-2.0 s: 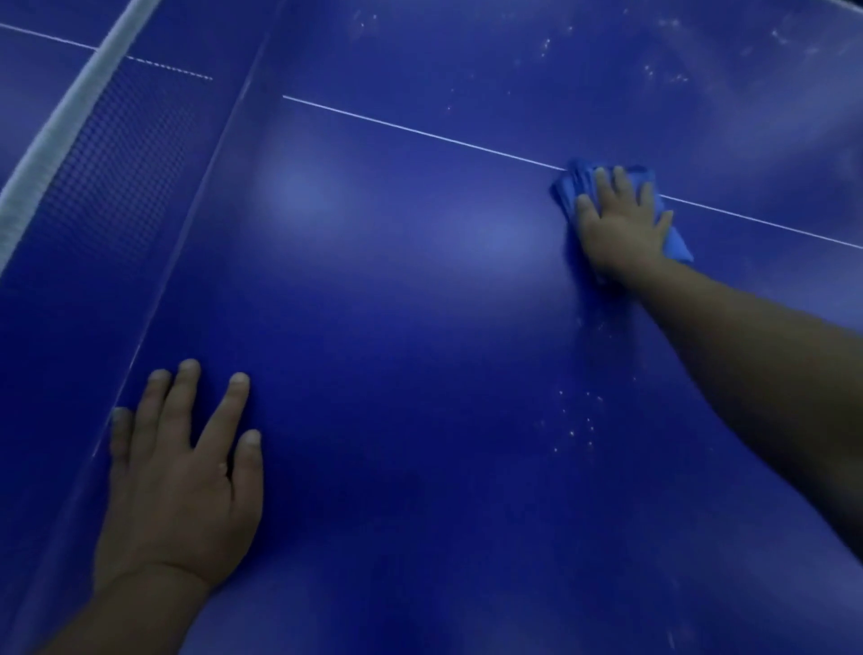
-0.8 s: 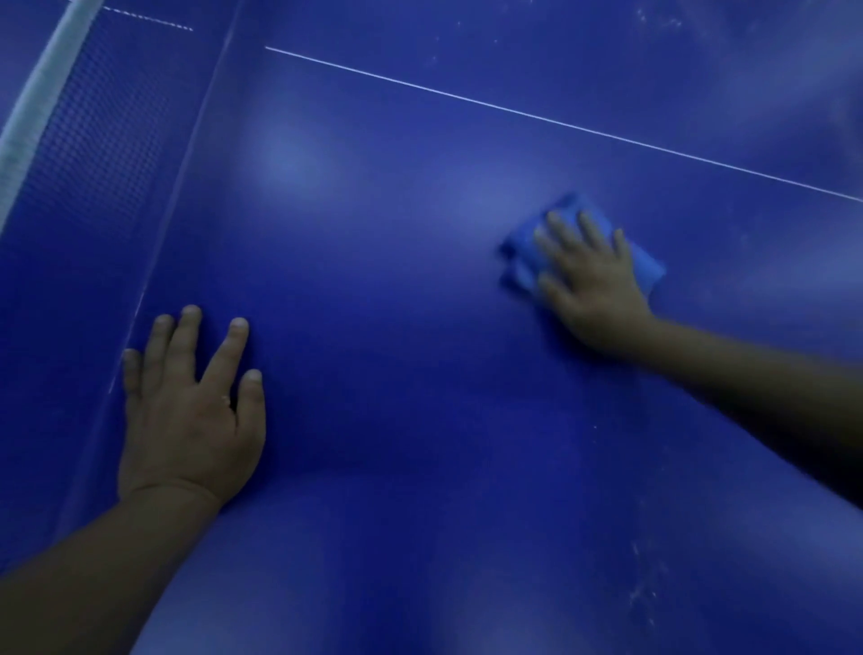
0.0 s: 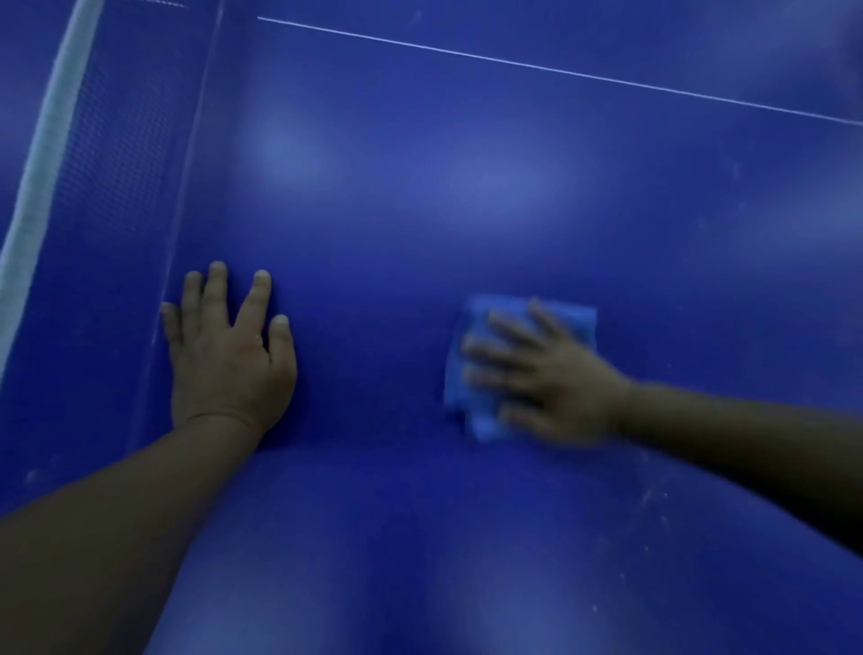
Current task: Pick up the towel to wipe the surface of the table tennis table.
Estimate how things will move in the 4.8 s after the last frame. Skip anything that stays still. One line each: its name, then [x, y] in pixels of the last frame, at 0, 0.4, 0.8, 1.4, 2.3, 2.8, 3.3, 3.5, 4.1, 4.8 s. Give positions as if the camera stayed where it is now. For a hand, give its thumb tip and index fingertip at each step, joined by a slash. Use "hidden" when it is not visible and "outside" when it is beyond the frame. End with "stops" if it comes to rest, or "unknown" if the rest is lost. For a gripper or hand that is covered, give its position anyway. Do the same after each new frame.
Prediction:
folded blue towel: [519, 362] [434, 509] [601, 449] [590, 622] [541, 650] outside [681, 631] [710, 574] [620, 533] [614, 413]
left hand: [276, 314]/[251, 270] [276, 317]/[252, 269] [286, 314]/[252, 269] [328, 492]/[330, 420] [326, 488]/[336, 421] [336, 494]/[346, 426] [337, 491]/[347, 423] [337, 488]/[347, 422] [350, 484]/[341, 424] [426, 509]/[398, 453]
right hand: [495, 401]/[462, 363] [414, 560]/[373, 517] [551, 469]/[544, 410] outside/[522, 586] outside/[487, 599] outside/[546, 595] [623, 626]/[637, 557] [672, 521]/[715, 493] [561, 539]/[568, 481] [582, 457]/[556, 406]

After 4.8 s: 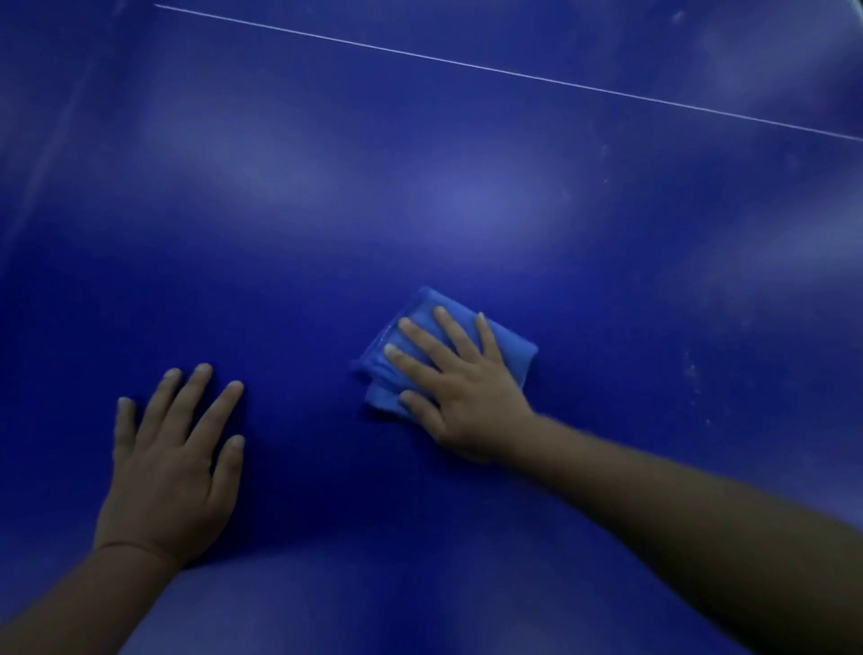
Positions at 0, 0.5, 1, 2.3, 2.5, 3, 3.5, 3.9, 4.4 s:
folded blue towel: [445, 358] [504, 434] [552, 458] [559, 561] [566, 485] [370, 612] [506, 521] [532, 416] [543, 235]
left hand: [235, 434]/[228, 387] [234, 436]/[229, 382] [233, 438]/[230, 378] [234, 430]/[229, 378] [236, 430]/[231, 376] [233, 430]/[229, 378] [235, 432]/[231, 375] [235, 440]/[235, 380] [434, 254]/[404, 215]
right hand: [407, 397]/[392, 352] [454, 449]/[458, 397] [498, 430]/[525, 386] [501, 567]/[514, 501] [512, 474]/[533, 419] outside/[305, 603] [448, 532]/[459, 471] [487, 437]/[479, 389] [512, 254]/[493, 221]

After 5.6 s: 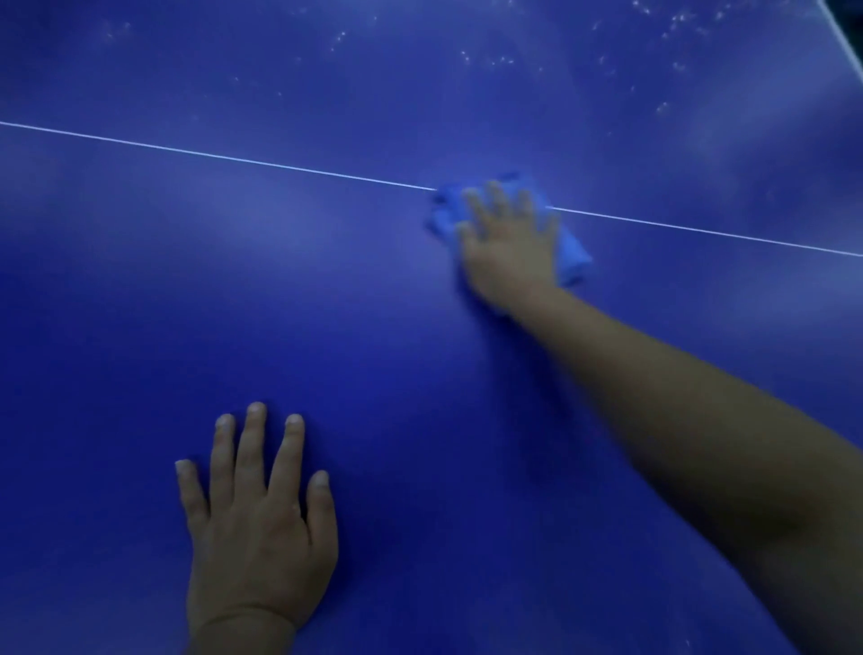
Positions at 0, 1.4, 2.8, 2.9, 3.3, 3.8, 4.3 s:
folded blue towel: [507, 235] [606, 342] [670, 572] [693, 477] outside outside outside
left hand: [316, 473]/[286, 422] [311, 469]/[278, 421] [327, 480]/[287, 416] [327, 481]/[289, 413] outside outside outside
right hand: [466, 228]/[474, 192] [564, 366]/[551, 316] [618, 612]/[589, 540] [628, 492]/[620, 422] outside outside outside

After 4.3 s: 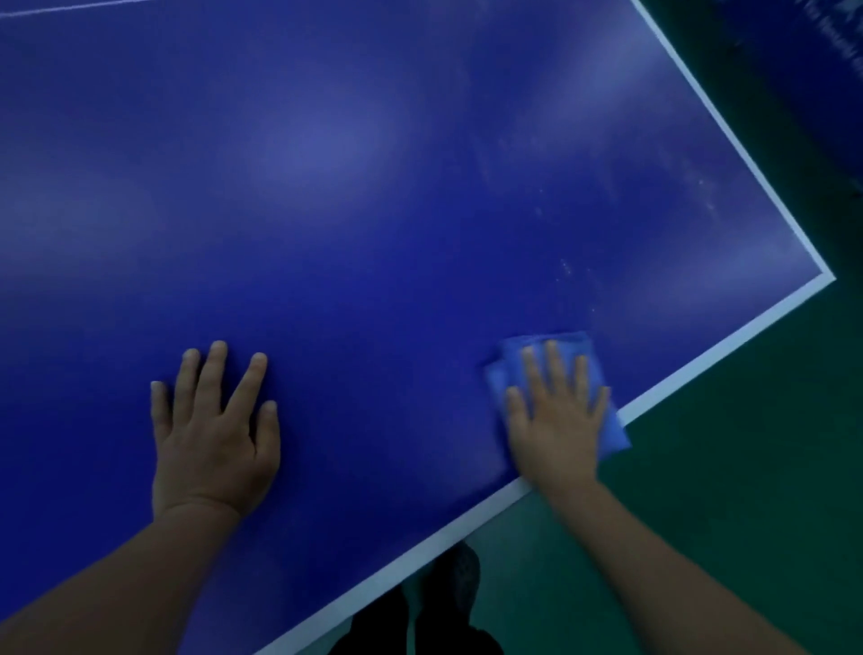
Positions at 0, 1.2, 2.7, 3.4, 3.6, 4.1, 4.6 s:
folded blue towel: [556, 400] [467, 458] [469, 325] [706, 295] [594, 324] [591, 294] [515, 207]
left hand: [266, 404]/[251, 357] [263, 405]/[247, 356] [275, 404]/[246, 358] [453, 366]/[409, 335] [450, 367]/[408, 335] stops
right hand: [514, 390]/[533, 349] [442, 501]/[412, 461] [433, 353]/[418, 312] [668, 282]/[675, 254] [553, 342]/[545, 301] [551, 315]/[541, 274] [476, 221]/[465, 183]

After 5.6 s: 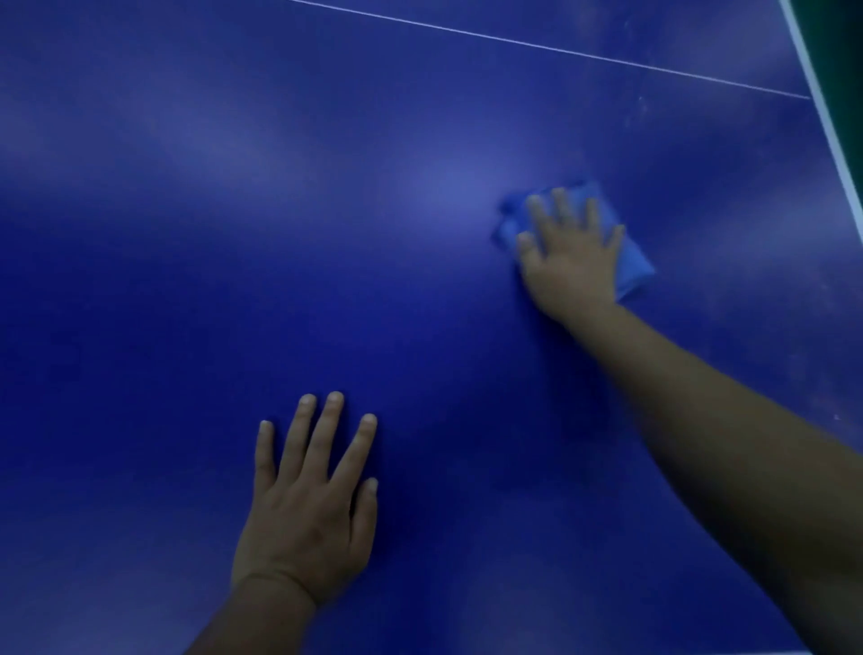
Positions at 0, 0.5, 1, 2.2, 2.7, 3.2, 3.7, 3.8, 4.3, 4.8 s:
folded blue towel: [574, 244] [563, 232] [596, 225] [465, 112] [705, 110] [717, 107] [683, 101] [665, 143] [704, 130] [709, 165]
left hand: [368, 477]/[361, 421] [382, 378]/[367, 332] [412, 224]/[375, 193] [408, 231]/[384, 204] [408, 232]/[382, 208] [401, 238]/[377, 211] [406, 236]/[379, 211] [406, 237]/[377, 212] [411, 230]/[383, 204] [419, 226]/[388, 196]
right hand: [524, 237]/[538, 199] [515, 234]/[519, 197] [544, 235]/[544, 202] [426, 117]/[426, 84] [673, 80]/[696, 70] [688, 75]/[707, 64] [640, 95]/[648, 71] [621, 157]/[617, 127] [659, 128]/[665, 101] [665, 168]/[668, 140]

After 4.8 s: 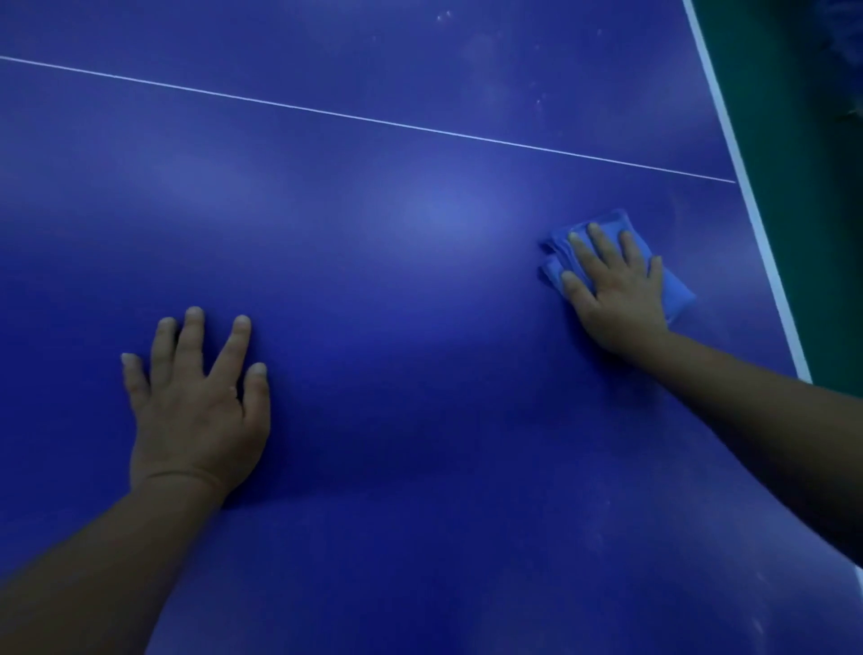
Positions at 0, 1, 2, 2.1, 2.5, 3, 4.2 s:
folded blue towel: [616, 270] [580, 531] outside outside outside outside outside
left hand: [257, 366]/[234, 319] [319, 644]/[309, 559] outside/[329, 562] outside/[333, 562] outside/[350, 581] outside/[369, 623] outside
right hand: [567, 273]/[576, 235] [516, 560]/[509, 493] outside [574, 636]/[596, 565] outside outside outside

